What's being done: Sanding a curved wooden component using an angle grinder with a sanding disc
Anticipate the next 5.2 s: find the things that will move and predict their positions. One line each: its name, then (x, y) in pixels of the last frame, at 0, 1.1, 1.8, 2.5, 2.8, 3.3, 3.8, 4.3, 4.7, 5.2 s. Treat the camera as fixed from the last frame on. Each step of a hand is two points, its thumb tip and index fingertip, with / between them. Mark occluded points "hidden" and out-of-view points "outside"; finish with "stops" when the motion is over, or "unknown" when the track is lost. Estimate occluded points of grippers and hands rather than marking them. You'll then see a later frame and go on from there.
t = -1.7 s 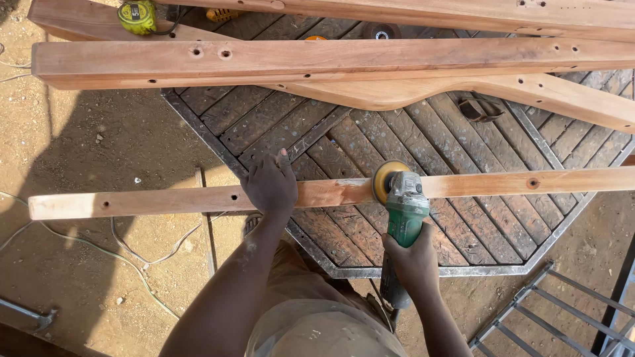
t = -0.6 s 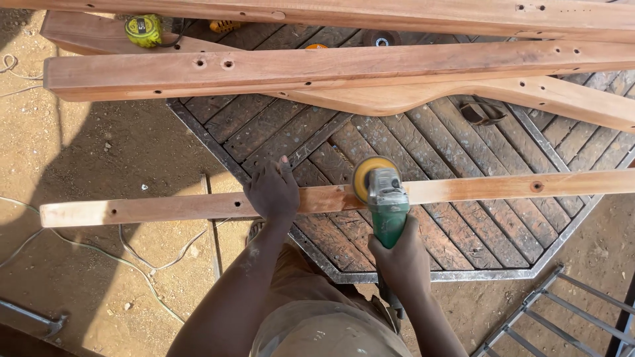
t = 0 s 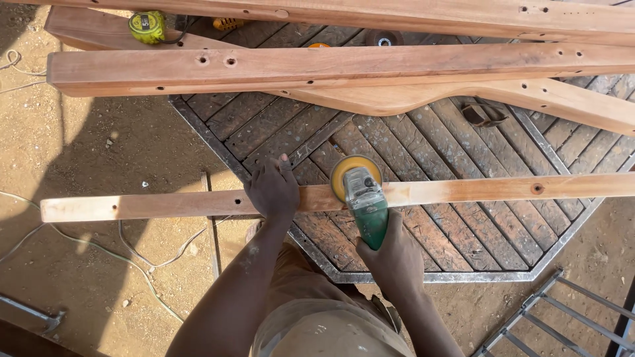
green angle grinder with yellow sanding disc: (369, 215) (422, 239) (387, 230) (379, 237) (388, 235) (383, 232) (440, 247) (409, 247) (383, 222) (392, 221)
right hand: (360, 241)/(385, 219) (406, 257)/(426, 255) (379, 257)/(403, 230) (374, 267)/(396, 238) (381, 264)/(404, 238) (378, 261)/(398, 235) (420, 251)/(446, 247) (392, 272)/(419, 247) (366, 247)/(396, 223) (368, 240)/(404, 222)

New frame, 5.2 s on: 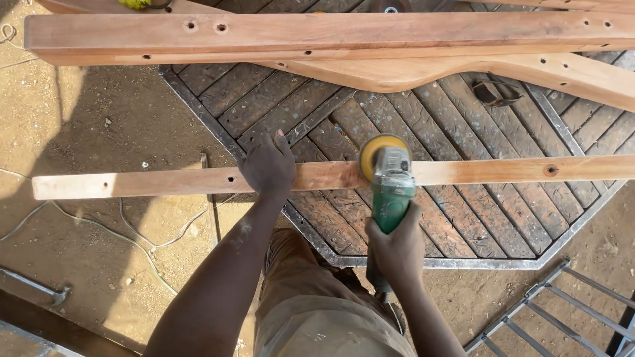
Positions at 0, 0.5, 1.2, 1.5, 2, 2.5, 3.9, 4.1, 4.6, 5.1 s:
green angle grinder with yellow sanding disc: (391, 201) (402, 195) (439, 193) (389, 187) (443, 195) (424, 199) (427, 201) (469, 198) (544, 202) (451, 216)
left hand: (279, 131)/(270, 139) (279, 130)/(272, 142) (280, 130)/(272, 141) (279, 132)/(275, 146) (280, 129)/(275, 142) (277, 131)/(276, 145) (281, 129)/(277, 145) (282, 130)/(277, 147) (282, 132)/(265, 125) (282, 132)/(275, 146)
right hand: (365, 221)/(404, 203) (382, 208)/(415, 196) (420, 199)/(449, 198) (372, 211)/(403, 185) (420, 203)/(451, 199) (406, 214)/(436, 198) (411, 220)/(438, 200) (450, 214)/(479, 204) (513, 213)/(551, 217) (432, 229)/(456, 223)

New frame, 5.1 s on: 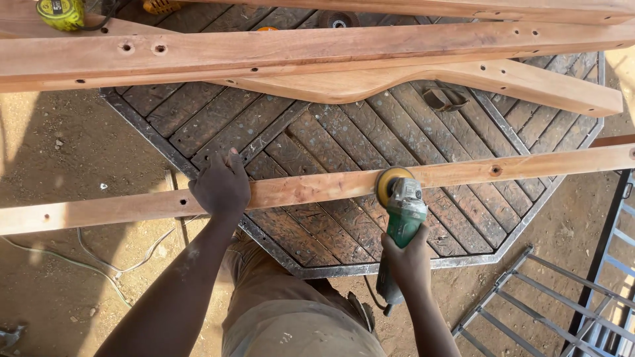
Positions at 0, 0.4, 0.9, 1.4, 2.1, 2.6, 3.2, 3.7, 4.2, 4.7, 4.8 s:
green angle grinder with yellow sanding disc: (404, 224) (369, 235) (383, 230) (427, 210) (441, 214) (368, 218) (371, 214) (452, 200) (355, 214) (352, 217) (350, 216)
left hand: (233, 151)/(229, 165) (232, 152)/(230, 167) (231, 151)/(230, 167) (231, 150)/(231, 168) (230, 149)/(229, 167) (232, 151)/(219, 146) (232, 150)/(230, 166) (230, 148)/(229, 166) (232, 151)/(214, 143) (232, 150)/(228, 163) (232, 151)/(213, 146)
right hand: (386, 238)/(410, 231) (357, 260)/(381, 242) (370, 252)/(393, 239) (406, 225)/(438, 216) (421, 229)/(454, 219) (356, 242)/(381, 221) (354, 236)/(381, 213) (429, 214)/(466, 208) (347, 239)/(368, 219) (336, 241)/(362, 231) (338, 241)/(364, 215)

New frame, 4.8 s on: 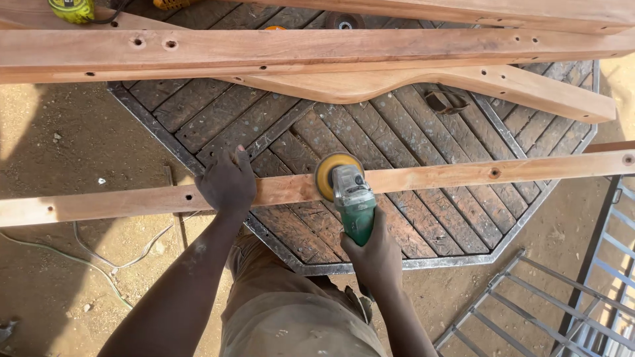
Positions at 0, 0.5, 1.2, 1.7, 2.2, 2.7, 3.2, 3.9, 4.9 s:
green angle grinder with yellow sanding disc: (356, 213) (349, 218) (311, 226) (343, 225) (285, 220) (290, 231) (358, 265) (379, 319) (427, 321)
slim curved wooden rail with drilled holes: (336, 185) (329, 186) (305, 188) (321, 187) (325, 184) (336, 186) (341, 184) (350, 182) (381, 184)
left hand: (240, 148)/(221, 142) (232, 148)/(233, 156) (209, 215)/(203, 186) (206, 215)/(201, 185) (205, 215)/(198, 185) (204, 213)/(197, 185) (206, 213)/(197, 185) (209, 216)/(199, 185) (335, 202)/(341, 169)
right hand: (345, 238)/(370, 212) (334, 243)/(367, 217) (285, 253)/(325, 232) (316, 240)/(353, 237) (267, 253)/(302, 231) (269, 262)/(304, 243) (333, 268)/(354, 270) (360, 314)/(367, 317) (418, 317)/(417, 319)

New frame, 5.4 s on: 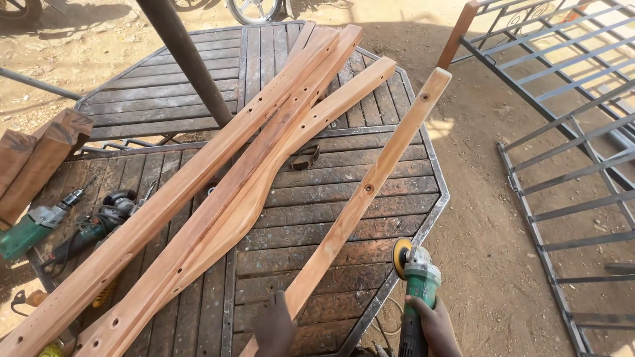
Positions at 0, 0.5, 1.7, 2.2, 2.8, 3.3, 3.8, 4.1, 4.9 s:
green angle grinder with yellow sanding disc: (420, 291) (399, 324) (409, 340) (415, 268) (410, 238) (364, 219) (399, 202) (406, 189) (418, 190)
slim curved wooden rail with drilled holes: (312, 273) (301, 289) (297, 258) (308, 251) (313, 245) (307, 247) (306, 247) (306, 246) (317, 241)
left hand: (294, 322)/(281, 298) outside (275, 298)/(248, 279) (298, 247)/(278, 254) (291, 235)/(286, 243) (289, 240)/(283, 243) (289, 239)/(282, 243) (288, 237)/(280, 241) (296, 239)/(284, 241)
right hand: (408, 297)/(412, 298) (385, 331)/(394, 327) (397, 347)/(405, 344) (409, 283)/(417, 274) (410, 255)/(414, 241) (359, 242)/(374, 217) (393, 224)/(411, 203) (396, 209)/(416, 191) (409, 208)/(429, 198)

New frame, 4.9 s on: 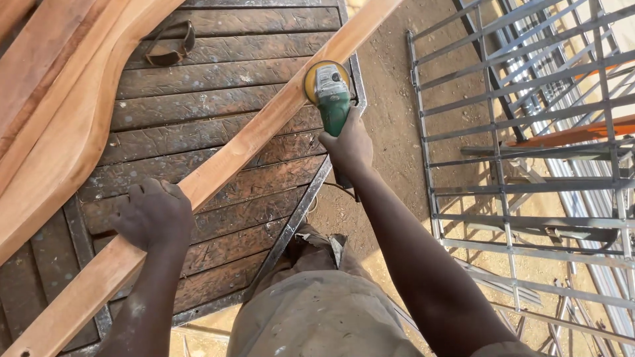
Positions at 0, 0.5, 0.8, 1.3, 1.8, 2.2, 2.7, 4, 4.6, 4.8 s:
green angle grinder with yellow sanding disc: (333, 110) (282, 145) (331, 113) (276, 146) (230, 181) (301, 128) (359, 57) (360, 38) outside (367, 33)
slim curved wooden rail with drilled holes: (202, 183) (189, 191) (191, 188) (185, 193) (169, 198) (182, 197) (185, 194) (194, 197) stops
left hand: (168, 187)/(150, 191) (161, 183)/(152, 192) (161, 183)/(153, 192) (159, 183)/(152, 192) (107, 186)/(107, 184) (162, 180)/(154, 190) (160, 183)/(154, 192) (165, 189)/(160, 203) stops
right hand: (323, 134)/(345, 119) (289, 178)/(300, 145) (322, 138)/(345, 114) (274, 174)/(293, 142) (233, 213)/(245, 172) (305, 159)/(316, 121) (357, 85)/(373, 53) (370, 64)/(376, 34) (412, 17)/outside (368, 63)/(382, 37)

